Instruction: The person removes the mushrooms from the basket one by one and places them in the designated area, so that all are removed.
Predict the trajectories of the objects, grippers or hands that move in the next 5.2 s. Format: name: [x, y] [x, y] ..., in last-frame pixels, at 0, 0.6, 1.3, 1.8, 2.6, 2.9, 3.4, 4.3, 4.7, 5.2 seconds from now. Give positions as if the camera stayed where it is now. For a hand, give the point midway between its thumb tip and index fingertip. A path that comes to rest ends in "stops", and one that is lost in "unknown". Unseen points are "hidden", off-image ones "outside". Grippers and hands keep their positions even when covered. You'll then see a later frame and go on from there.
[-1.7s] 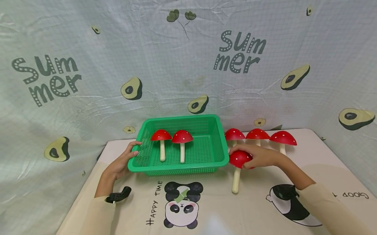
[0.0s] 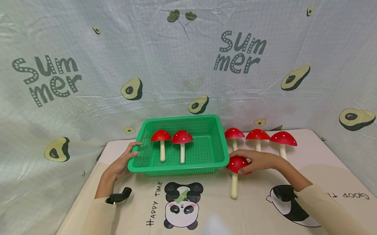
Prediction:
right hand: [231, 166] [235, 165] [231, 168] [233, 167] [236, 160] [234, 151] [225, 144] [208, 141] [202, 138] [195, 132]

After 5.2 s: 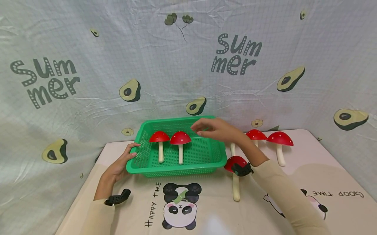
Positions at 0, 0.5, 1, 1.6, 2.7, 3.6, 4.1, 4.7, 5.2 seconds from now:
red-capped toy mushroom: [180, 143] [180, 143] [180, 143] [180, 143] [181, 144] [189, 131] [197, 128] [208, 131] [222, 131]
right hand: [193, 132] [186, 129] [185, 126] [178, 127] [173, 140] [182, 126] [192, 121] [204, 125] [219, 126]

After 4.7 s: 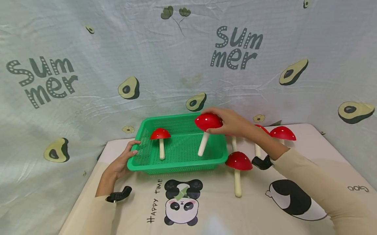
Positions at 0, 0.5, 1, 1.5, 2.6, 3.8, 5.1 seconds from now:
red-capped toy mushroom: [207, 129] [222, 129] [232, 133] [241, 144] [260, 160] [267, 169] [267, 172]
right hand: [203, 123] [218, 123] [228, 128] [237, 139] [251, 152] [259, 164] [260, 167]

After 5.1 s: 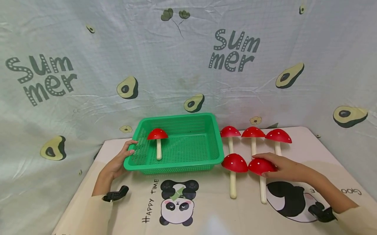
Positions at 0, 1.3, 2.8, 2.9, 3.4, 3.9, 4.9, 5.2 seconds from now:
red-capped toy mushroom: [262, 173] [256, 163] stops
red-capped toy mushroom: [158, 138] [158, 138] [159, 138] [159, 140] [160, 143] [157, 148] [176, 127] [185, 128]
right hand: [255, 167] [205, 141] [152, 131] [151, 134] [152, 137] [149, 143] [166, 123] [176, 124]

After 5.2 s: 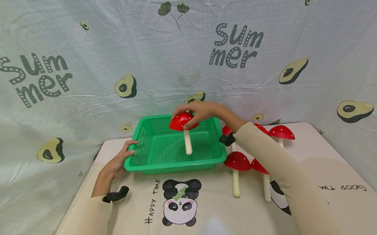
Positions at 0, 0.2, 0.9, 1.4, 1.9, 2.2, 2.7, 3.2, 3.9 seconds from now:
red-capped toy mushroom: [185, 128] [189, 129] [220, 131] [236, 137] [258, 147] [264, 147] [273, 148] [280, 150] [293, 160]
right hand: [176, 124] [180, 124] [212, 127] [228, 132] [250, 142] [256, 143] [264, 144] [272, 146] [285, 153]

